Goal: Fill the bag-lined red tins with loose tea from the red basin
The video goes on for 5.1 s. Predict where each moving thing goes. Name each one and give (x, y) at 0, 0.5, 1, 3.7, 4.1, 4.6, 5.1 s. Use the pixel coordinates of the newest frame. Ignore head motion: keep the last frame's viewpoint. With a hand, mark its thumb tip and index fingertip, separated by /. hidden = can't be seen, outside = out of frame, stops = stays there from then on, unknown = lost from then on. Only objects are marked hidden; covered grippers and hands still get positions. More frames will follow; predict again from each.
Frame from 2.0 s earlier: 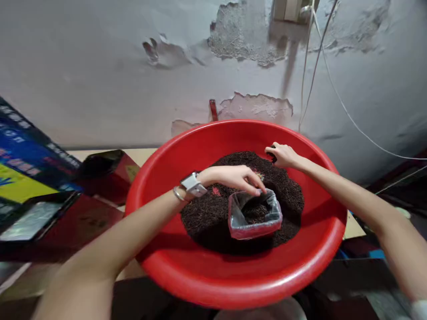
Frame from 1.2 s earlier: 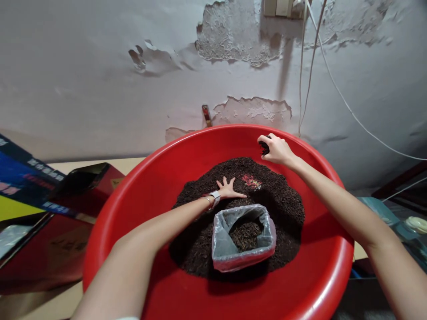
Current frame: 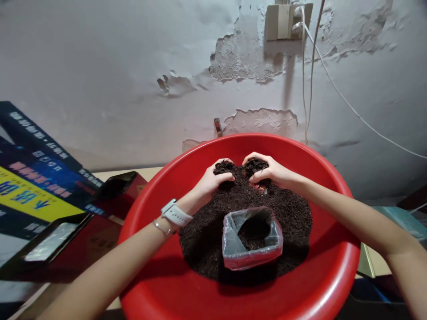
left hand: (235, 176)/(233, 164) (249, 218)/(251, 203) (251, 219)/(263, 198) (227, 232)/(224, 209) (229, 224)/(229, 209) (241, 196)/(239, 176) (251, 220)/(252, 198)
right hand: (252, 180)/(245, 166) (258, 165)/(256, 155) (254, 173)/(251, 161) (262, 203)/(269, 191) (265, 206)/(269, 191) (247, 179)/(246, 170) (250, 173)/(248, 163)

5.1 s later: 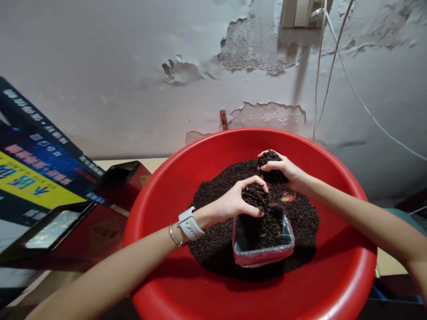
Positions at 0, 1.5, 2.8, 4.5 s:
left hand: (264, 216)/(264, 194) (246, 171)/(244, 181) (249, 171)/(250, 181) (240, 186)/(243, 182)
right hand: (264, 168)/(260, 158) (248, 196)/(248, 185) (240, 235)/(226, 222) (290, 205)/(280, 195)

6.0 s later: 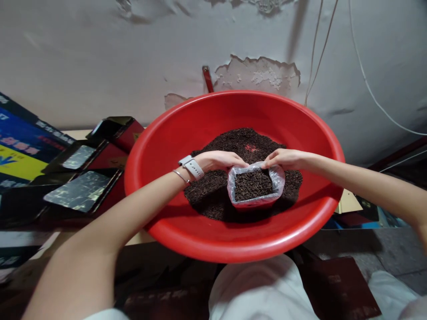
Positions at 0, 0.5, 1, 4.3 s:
clear plastic liner bag: (256, 184) (255, 179) (256, 173) (255, 170)
left hand: (251, 169)/(243, 174) (237, 175)/(235, 179) (236, 166)/(225, 166) (197, 104)/(200, 98)
right hand: (261, 169)/(265, 169) (271, 182)/(269, 171) (276, 153)/(279, 152) unknown

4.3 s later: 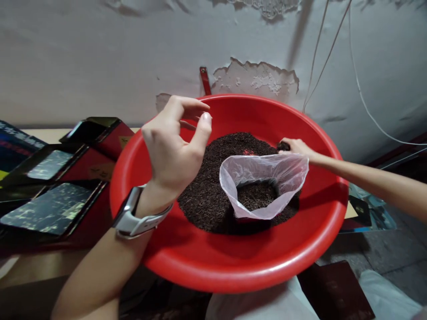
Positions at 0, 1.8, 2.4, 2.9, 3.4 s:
red tea tin being filled: (257, 204) (261, 206) (268, 212) (268, 212) (263, 211)
clear plastic liner bag: (262, 184) (262, 184) (258, 178) (266, 188) (274, 193)
left hand: (207, 117)/(209, 109) (237, 208)/(246, 167) (270, 191)/(268, 181) (267, 196)/(270, 184) (272, 203)/(266, 207)

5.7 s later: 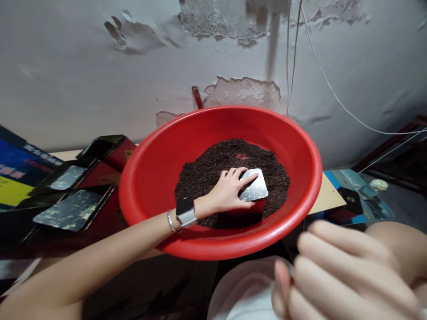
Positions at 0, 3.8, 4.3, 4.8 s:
red tea tin being filled: (244, 201) (346, 207) stops
left hand: (252, 204)/(258, 174) (248, 165)/(243, 155) (244, 203)/(244, 194) (249, 217)/(249, 205)

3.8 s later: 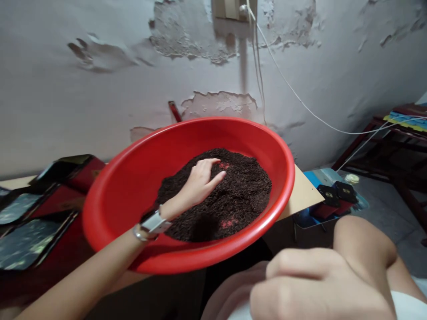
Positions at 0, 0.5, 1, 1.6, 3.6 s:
red tin with gold label and black top: (40, 247) (40, 247) (40, 247) (29, 262) (118, 168)
left hand: (223, 172)/(220, 163) (225, 211)/(225, 202) (230, 224)/(230, 213) (40, 211)/(39, 211) (90, 195)/(89, 193)

